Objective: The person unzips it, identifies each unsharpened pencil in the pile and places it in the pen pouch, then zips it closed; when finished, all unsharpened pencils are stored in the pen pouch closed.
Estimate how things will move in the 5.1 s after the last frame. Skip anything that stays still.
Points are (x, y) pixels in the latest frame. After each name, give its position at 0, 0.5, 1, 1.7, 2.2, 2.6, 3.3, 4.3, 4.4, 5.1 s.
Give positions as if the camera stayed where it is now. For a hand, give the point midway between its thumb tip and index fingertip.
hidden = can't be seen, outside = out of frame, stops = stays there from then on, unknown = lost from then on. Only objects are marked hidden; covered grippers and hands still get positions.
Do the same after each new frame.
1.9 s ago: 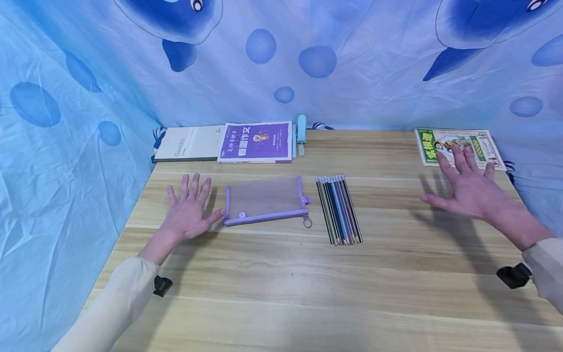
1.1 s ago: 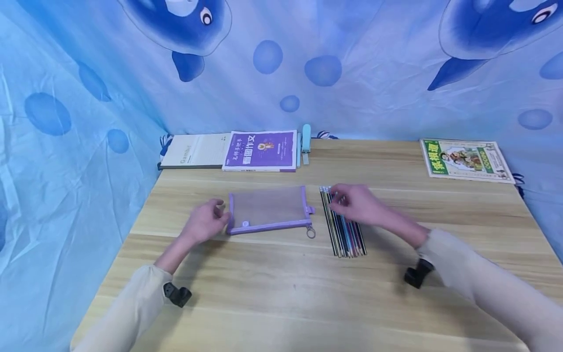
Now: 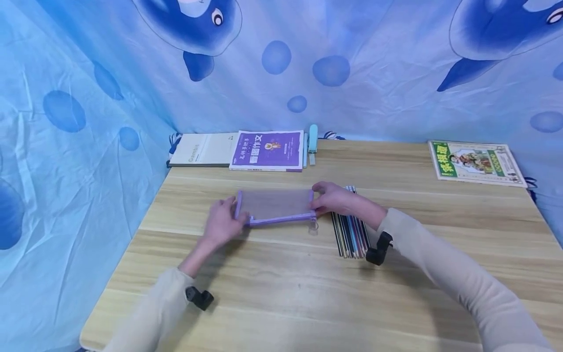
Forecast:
purple mesh pen pouch: (276, 206) (272, 205) (272, 205) (274, 204) (275, 201) (273, 206) (279, 209) (268, 220) (267, 221) (271, 228)
left hand: (241, 207) (307, 219) (308, 217) (303, 223) (301, 223) (291, 225) (233, 232) (274, 228) (273, 226) (273, 215)
right hand: (306, 199) (307, 198) (307, 199) (308, 199) (308, 202) (305, 205) (312, 199) (306, 197) (312, 197) (326, 211)

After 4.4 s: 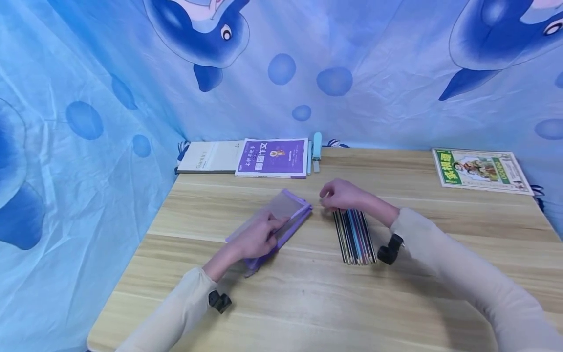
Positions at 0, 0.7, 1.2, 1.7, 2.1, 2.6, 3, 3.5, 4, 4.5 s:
purple mesh pen pouch: (271, 225) (275, 232) (275, 232) (276, 233) (276, 232) (276, 229) (278, 229) (280, 227) stops
black and yellow striped pencil: (338, 231) (338, 231) (338, 231) (334, 229) (324, 223) (297, 217) (290, 215) hidden hidden hidden
left hand: (277, 230) (277, 219) (278, 219) (280, 219) (280, 218) (280, 215) (279, 213) (275, 210) (277, 212) (280, 214)
right hand: (316, 202) (329, 216) (330, 218) (326, 216) (317, 211) (296, 203) (288, 209) (293, 208) (329, 220) (333, 223)

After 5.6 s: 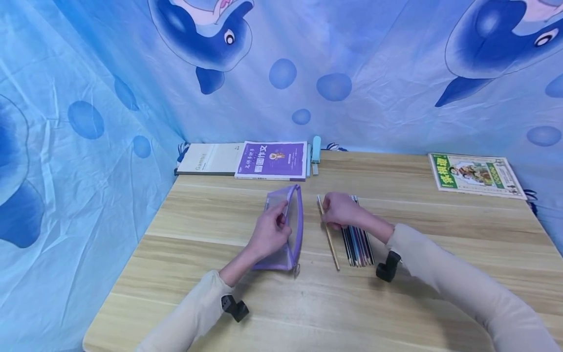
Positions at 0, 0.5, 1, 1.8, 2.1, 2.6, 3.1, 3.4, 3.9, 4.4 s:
yellow pencil: (328, 233) (303, 217) (295, 217) (294, 220) hidden hidden hidden hidden hidden hidden
right hand: (320, 216) (302, 200) (293, 208) (292, 210) (307, 205) (339, 219) (340, 222) (340, 222) (338, 220) (335, 221)

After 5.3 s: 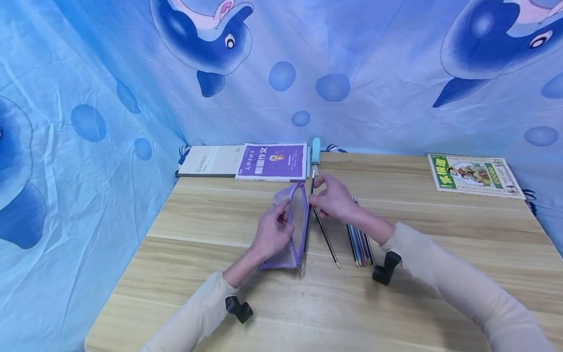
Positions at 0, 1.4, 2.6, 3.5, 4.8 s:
dark green striped pencil: (309, 217) (295, 222) hidden hidden hidden
red striped pencil: (358, 237) (358, 237) (358, 237) (357, 235) (312, 223)
right hand: (307, 194) (292, 210) (348, 224) (352, 225) (310, 205)

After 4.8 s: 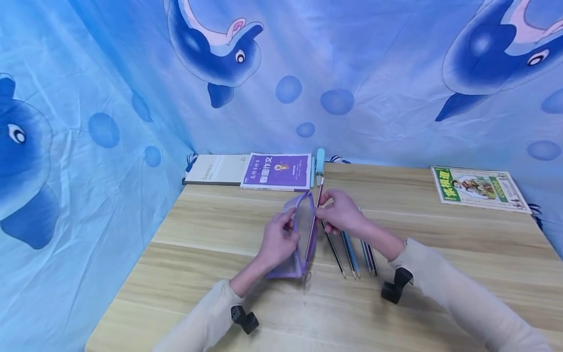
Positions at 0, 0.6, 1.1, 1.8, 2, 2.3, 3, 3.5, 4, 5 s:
red striped pencil: (314, 221) (300, 227) hidden hidden hidden hidden hidden hidden hidden hidden
black and white striped pencil: (370, 247) (370, 247) (370, 247) (370, 247) (370, 247) (370, 247) (370, 235) (367, 235) (338, 218) (307, 225)
right hand: (314, 212) (298, 228) (325, 215) (365, 228) (364, 228) (364, 228) (370, 231) (366, 225) (342, 212) (306, 222)

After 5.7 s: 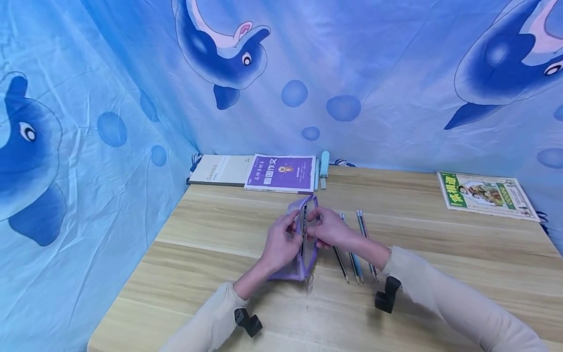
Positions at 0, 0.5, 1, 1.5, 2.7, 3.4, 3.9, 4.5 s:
purple mesh pen pouch: (298, 242) (297, 239) (297, 237) (296, 243) (279, 225) (289, 217) (289, 220) (271, 229)
black and white striped pencil: (304, 233) (300, 233) (294, 237) (291, 242) hidden hidden hidden hidden
left hand: (293, 224) (289, 221) (285, 221) (287, 228) (246, 234) (246, 241) (245, 234) (239, 232)
right hand: (305, 229) (311, 221) (314, 215) (311, 210) (299, 205) (223, 237) (240, 231) (275, 218)

